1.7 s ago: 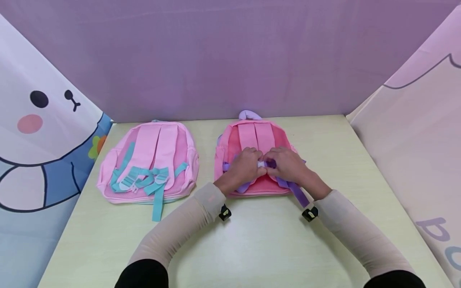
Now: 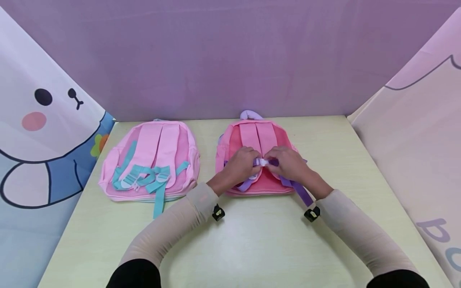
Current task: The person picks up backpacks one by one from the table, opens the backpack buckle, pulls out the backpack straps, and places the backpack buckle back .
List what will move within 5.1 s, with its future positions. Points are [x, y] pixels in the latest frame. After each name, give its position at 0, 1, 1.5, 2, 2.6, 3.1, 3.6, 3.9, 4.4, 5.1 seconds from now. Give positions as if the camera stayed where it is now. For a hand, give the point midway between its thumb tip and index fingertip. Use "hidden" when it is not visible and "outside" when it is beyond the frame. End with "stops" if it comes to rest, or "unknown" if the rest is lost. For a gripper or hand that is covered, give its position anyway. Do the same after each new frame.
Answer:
left hand: [259, 162] [254, 161] [258, 160] [259, 160] [258, 158] [251, 156] stops

